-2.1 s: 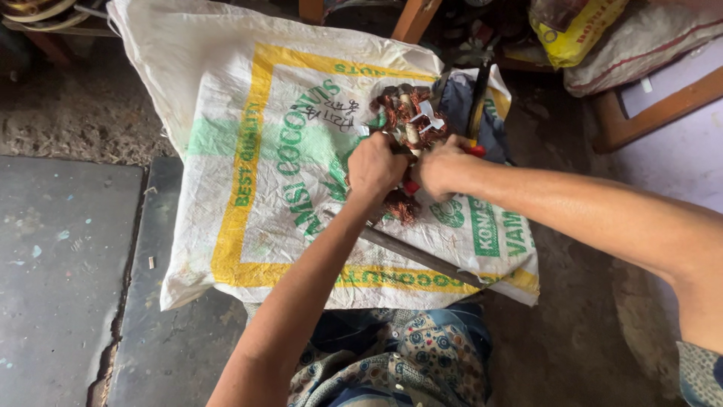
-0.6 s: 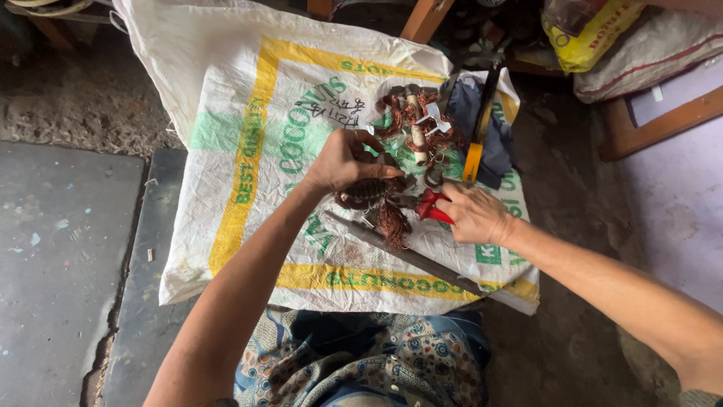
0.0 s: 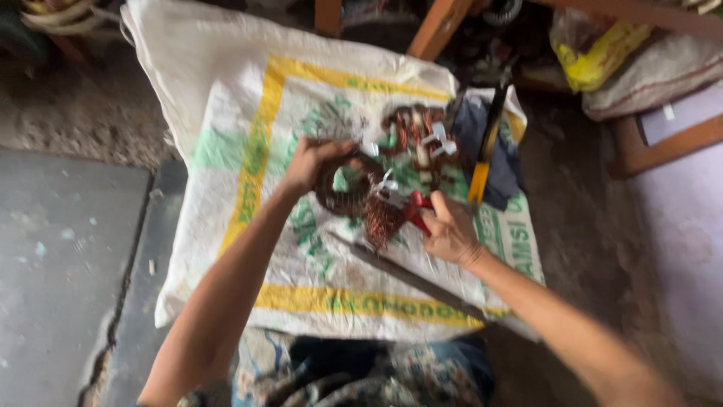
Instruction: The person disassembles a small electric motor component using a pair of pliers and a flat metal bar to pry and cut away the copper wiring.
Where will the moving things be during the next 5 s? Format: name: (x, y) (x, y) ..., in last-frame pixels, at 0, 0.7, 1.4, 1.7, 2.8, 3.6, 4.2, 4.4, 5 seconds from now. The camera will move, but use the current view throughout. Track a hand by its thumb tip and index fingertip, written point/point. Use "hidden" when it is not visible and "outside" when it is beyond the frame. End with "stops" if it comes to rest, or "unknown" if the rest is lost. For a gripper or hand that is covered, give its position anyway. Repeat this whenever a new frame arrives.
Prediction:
red-handled pliers: (416, 208) (431, 221) (431, 217) (420, 218) (428, 222) (422, 220) (422, 212) (418, 216) (427, 217)
ring-shaped motor stator: (348, 184) (375, 207) (375, 209) (375, 206) (367, 212) (377, 204) (352, 196) (348, 197) (359, 205)
tangled copper wire bundle: (381, 222) (386, 248) (386, 248) (386, 248) (386, 248) (386, 248) (378, 242) (373, 239) (375, 254)
left hand: (356, 154)/(359, 157) (402, 192)/(376, 187) (404, 206)/(381, 194) (405, 201)/(385, 196) (395, 209)/(371, 201) (403, 197)/(389, 190) (362, 174)/(360, 170) (354, 168)/(350, 171) (371, 182)/(356, 182)
right hand: (432, 234)/(434, 223) (475, 238)/(460, 226) (468, 223)/(465, 222) (454, 227)/(457, 224) (470, 225)/(460, 227) (453, 226)/(450, 222) (455, 222)/(440, 215) (439, 222)/(430, 220) (448, 230)/(442, 221)

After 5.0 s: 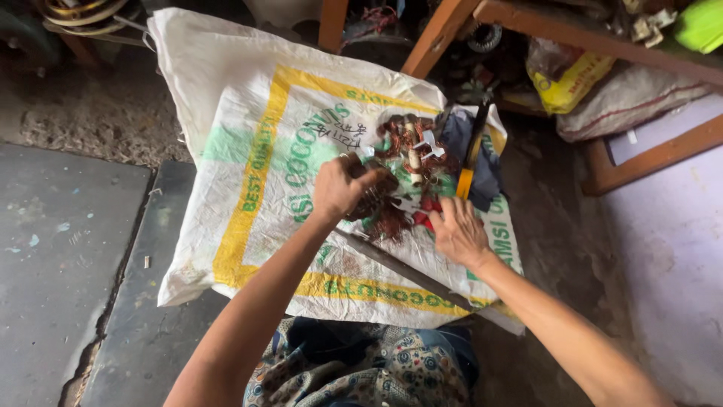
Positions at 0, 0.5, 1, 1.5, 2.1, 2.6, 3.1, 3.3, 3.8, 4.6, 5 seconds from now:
red-handled pliers: (427, 211) (439, 204) (428, 207) (425, 199) (424, 193) (423, 195) (418, 206) (418, 208) (429, 207) (433, 197) (434, 211)
tangled copper wire bundle: (387, 222) (383, 219) (383, 219) (383, 219) (383, 219) (383, 219) (383, 219) (383, 219) (383, 219) (398, 204) (400, 211)
left hand: (383, 171)/(368, 172) (398, 175)/(376, 172) (398, 175)/(379, 169) (397, 172)/(377, 172) (401, 174)/(377, 174) (397, 178)/(379, 174) (401, 187)/(379, 180) (400, 187)/(378, 183) (391, 180)/(373, 179) (385, 163)/(363, 171) (392, 169)/(367, 175)
right hand: (445, 224)/(440, 215) (483, 233)/(456, 213) (462, 221)/(452, 213) (460, 219)/(456, 210) (454, 197)/(455, 196) (447, 210)/(451, 198) (440, 224)/(451, 209) (439, 224)/(449, 210) (443, 238)/(453, 218) (457, 214)/(451, 209) (443, 228)/(444, 213)

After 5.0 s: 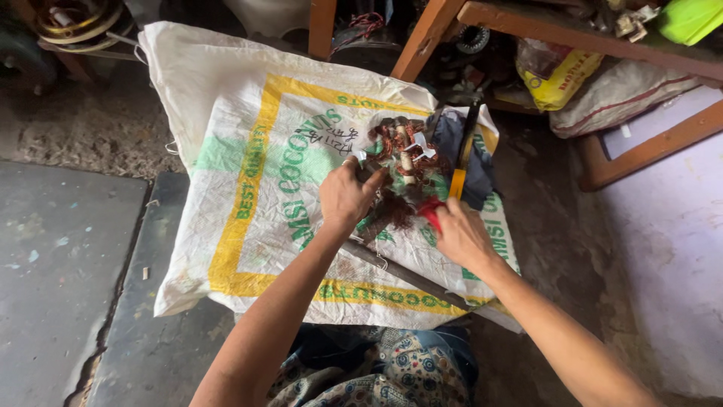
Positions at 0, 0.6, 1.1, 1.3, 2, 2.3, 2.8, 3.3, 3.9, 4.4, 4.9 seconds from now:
red-handled pliers: (430, 211) (410, 178) (413, 166) (417, 192) (399, 218) (394, 216) (393, 210) (395, 214) (404, 206) (406, 203) (414, 206)
tangled copper wire bundle: (394, 213) (394, 195) (396, 176) (402, 175) stops
left hand: (386, 171)/(361, 177) (382, 164)/(360, 167) (371, 153)/(348, 164) (369, 151)/(345, 163) (361, 148)/(340, 163) (362, 150)/(341, 164) (357, 146)/(340, 161) (358, 149)/(340, 167) (360, 150)/(342, 168) (354, 153)/(338, 170) (363, 147)/(344, 166)
right hand: (440, 228)/(441, 213) (389, 201)/(401, 183) (397, 186)/(411, 163) (413, 214)/(416, 188) (412, 252)/(411, 231) (400, 254)/(403, 234) (394, 241)/(399, 231) (403, 248)/(401, 234) (410, 237)/(412, 223) (418, 236)/(417, 210) (427, 232)/(425, 220)

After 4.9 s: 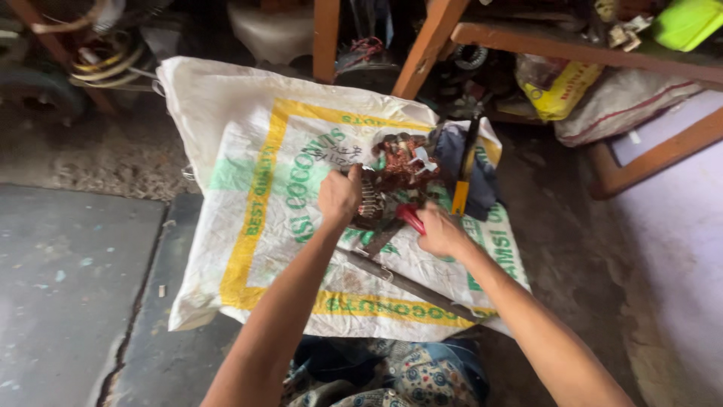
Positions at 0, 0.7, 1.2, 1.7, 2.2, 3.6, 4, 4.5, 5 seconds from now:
red-handled pliers: (410, 217) (408, 215) (401, 214) (404, 216) (417, 229) (404, 223) (401, 223) stops
left hand: (356, 163)/(340, 182) (355, 166)/(338, 184) (358, 166)/(342, 187) (359, 168)/(347, 193) (376, 167)/(350, 190) (356, 170)/(341, 193) (354, 170)/(340, 192) (359, 172)/(343, 197) (359, 172)/(347, 196)
right hand: (425, 242)/(422, 230) (429, 249)/(422, 227) (425, 246)/(421, 241) (432, 246)/(428, 236) (432, 246)/(436, 247) (426, 256)/(428, 248) (419, 255)/(423, 251) stops

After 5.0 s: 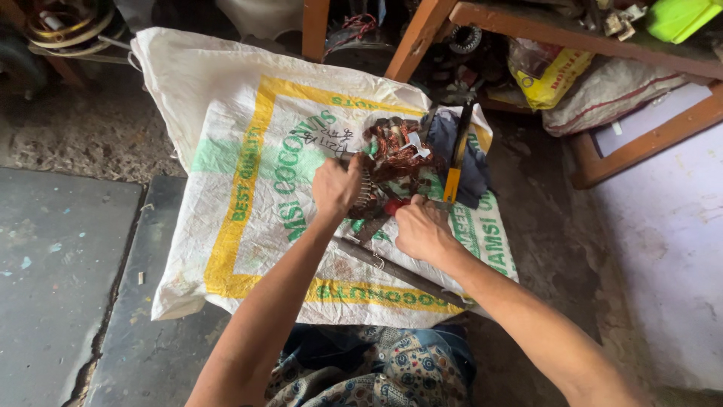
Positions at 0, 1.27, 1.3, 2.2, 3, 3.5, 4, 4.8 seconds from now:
red-handled pliers: (396, 207) (401, 207) (399, 207) (407, 197) (393, 213) (408, 211) (394, 223) (394, 212)
left hand: (360, 153)/(346, 177) (353, 149)/(339, 172) (354, 149)/(339, 172) (360, 145)/(347, 164) (372, 148)/(356, 166) (376, 150)/(358, 169) (373, 150)/(352, 170) (354, 148)/(338, 168)
right hand: (421, 238)/(418, 236) (422, 239)/(418, 221) (422, 240)/(417, 221) (406, 208)/(416, 193) (398, 235)/(400, 239) (410, 221)/(405, 222) (408, 248)/(411, 241) (396, 243)/(395, 233)

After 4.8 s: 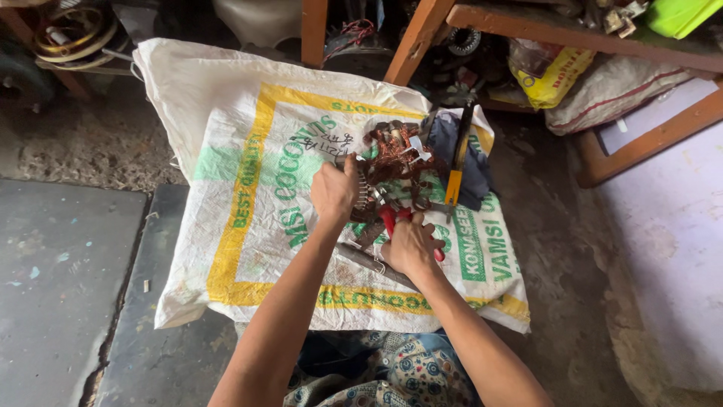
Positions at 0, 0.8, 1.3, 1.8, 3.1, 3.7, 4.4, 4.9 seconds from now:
red-handled pliers: (394, 218) (398, 217) (394, 208) (406, 206) (401, 221) (408, 209) (402, 215) (406, 204)
left hand: (353, 155)/(337, 175) (348, 157)/(333, 177) (351, 155)/(335, 175) (363, 154)/(348, 182) (352, 173)/(350, 176) (366, 168)/(354, 180) (360, 166)/(346, 184) (373, 166)/(351, 179)
right hand: (397, 249)/(396, 240) (393, 248)/(404, 237) (397, 240)/(400, 235) (421, 223)/(416, 208) (416, 243)/(394, 224) (419, 231)/(421, 216) (410, 244)/(415, 225) (417, 224)/(419, 210)

